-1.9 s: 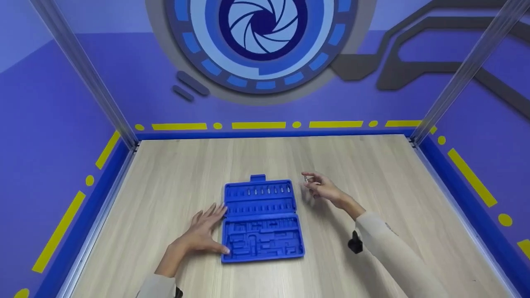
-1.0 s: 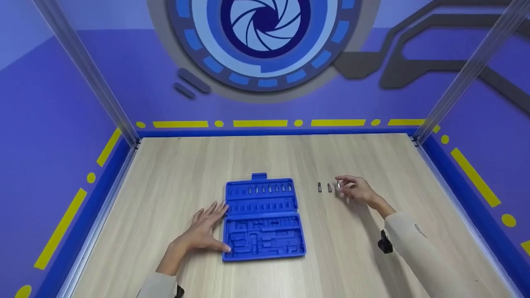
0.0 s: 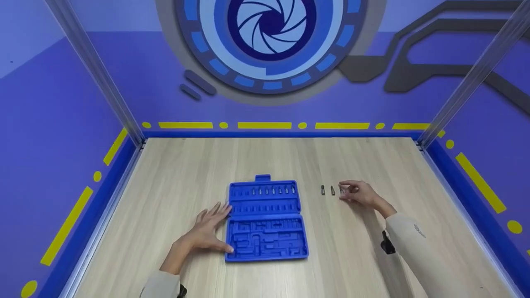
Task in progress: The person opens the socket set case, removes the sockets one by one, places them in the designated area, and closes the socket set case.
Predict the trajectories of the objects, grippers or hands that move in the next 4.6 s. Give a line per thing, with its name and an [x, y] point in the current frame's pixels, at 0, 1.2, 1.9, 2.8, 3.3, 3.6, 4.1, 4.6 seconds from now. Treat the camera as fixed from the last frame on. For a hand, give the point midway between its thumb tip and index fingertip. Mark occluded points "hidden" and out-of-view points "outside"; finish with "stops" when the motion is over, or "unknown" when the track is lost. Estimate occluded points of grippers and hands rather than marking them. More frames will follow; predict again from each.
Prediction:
small metal bit socket: [253, 191] [253, 191] [255, 192] [254, 191] [258, 190] [264, 187] [288, 180] [319, 179]
right hand: [344, 192] [281, 191] [258, 192] [256, 193] [260, 191] [267, 188] [290, 183] [321, 181]

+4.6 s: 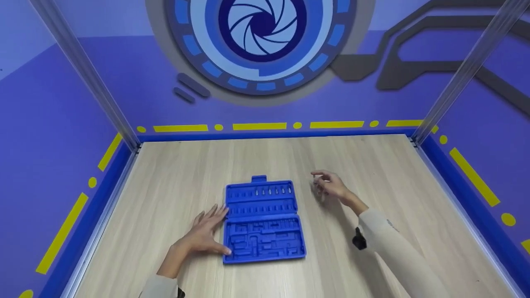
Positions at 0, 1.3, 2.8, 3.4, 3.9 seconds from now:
small metal bit socket: [315, 178] [347, 187] hidden [345, 190] [345, 190]
right hand: [317, 180] [348, 189] [335, 183] [291, 186] [266, 190]

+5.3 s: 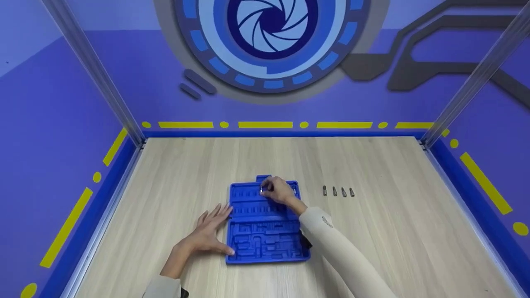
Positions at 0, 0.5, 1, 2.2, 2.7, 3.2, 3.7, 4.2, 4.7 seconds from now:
small metal bit socket: [262, 191] [262, 191] [269, 187] [304, 177] [325, 180] [348, 182] [364, 187] [360, 191] [359, 191]
right hand: [265, 193] [264, 193] [271, 191] [305, 180] [327, 184] [349, 185] [364, 189] stops

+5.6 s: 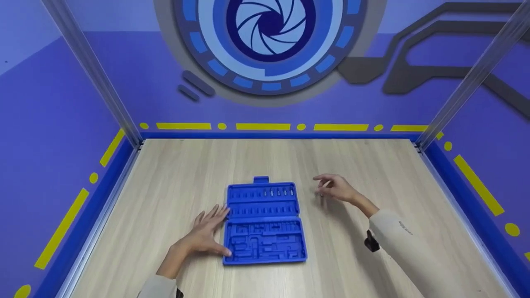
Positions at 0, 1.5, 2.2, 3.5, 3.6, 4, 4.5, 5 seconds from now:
small metal bit socket: [265, 194] [266, 191] [265, 192] [269, 188] [272, 187] [285, 184] [311, 182] [337, 185]
right hand: [319, 188] [268, 193] [268, 194] [271, 191] [273, 191] [287, 188] [314, 185] [338, 188]

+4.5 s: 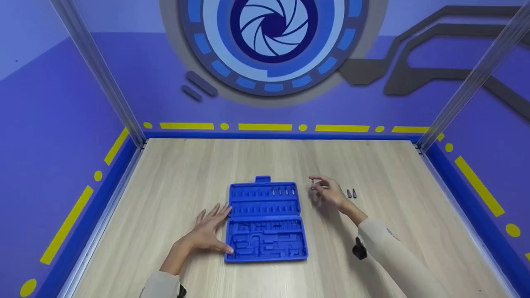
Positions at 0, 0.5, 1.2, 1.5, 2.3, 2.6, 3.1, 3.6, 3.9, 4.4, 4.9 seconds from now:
small metal bit socket: [312, 182] [338, 185] [361, 191] stops
right hand: [315, 185] [339, 188] [362, 194] [367, 196] [361, 197] [364, 195] [347, 189] [316, 190] [301, 191] [281, 192] [277, 193]

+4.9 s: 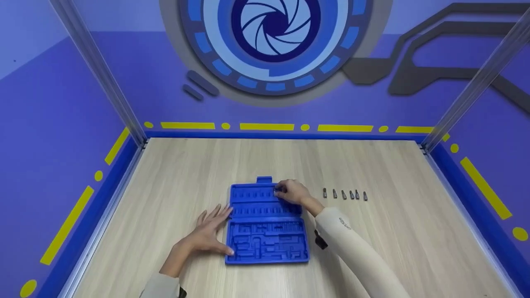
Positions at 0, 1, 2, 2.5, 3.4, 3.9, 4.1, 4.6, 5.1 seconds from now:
small metal bit socket: [276, 192] [275, 192] [275, 190] [281, 183] [313, 185] [340, 189] [350, 189] [376, 191] [379, 197]
right hand: [279, 194] [278, 194] [277, 197] [284, 186] [317, 189] [341, 192] [352, 192] [375, 194] [380, 200]

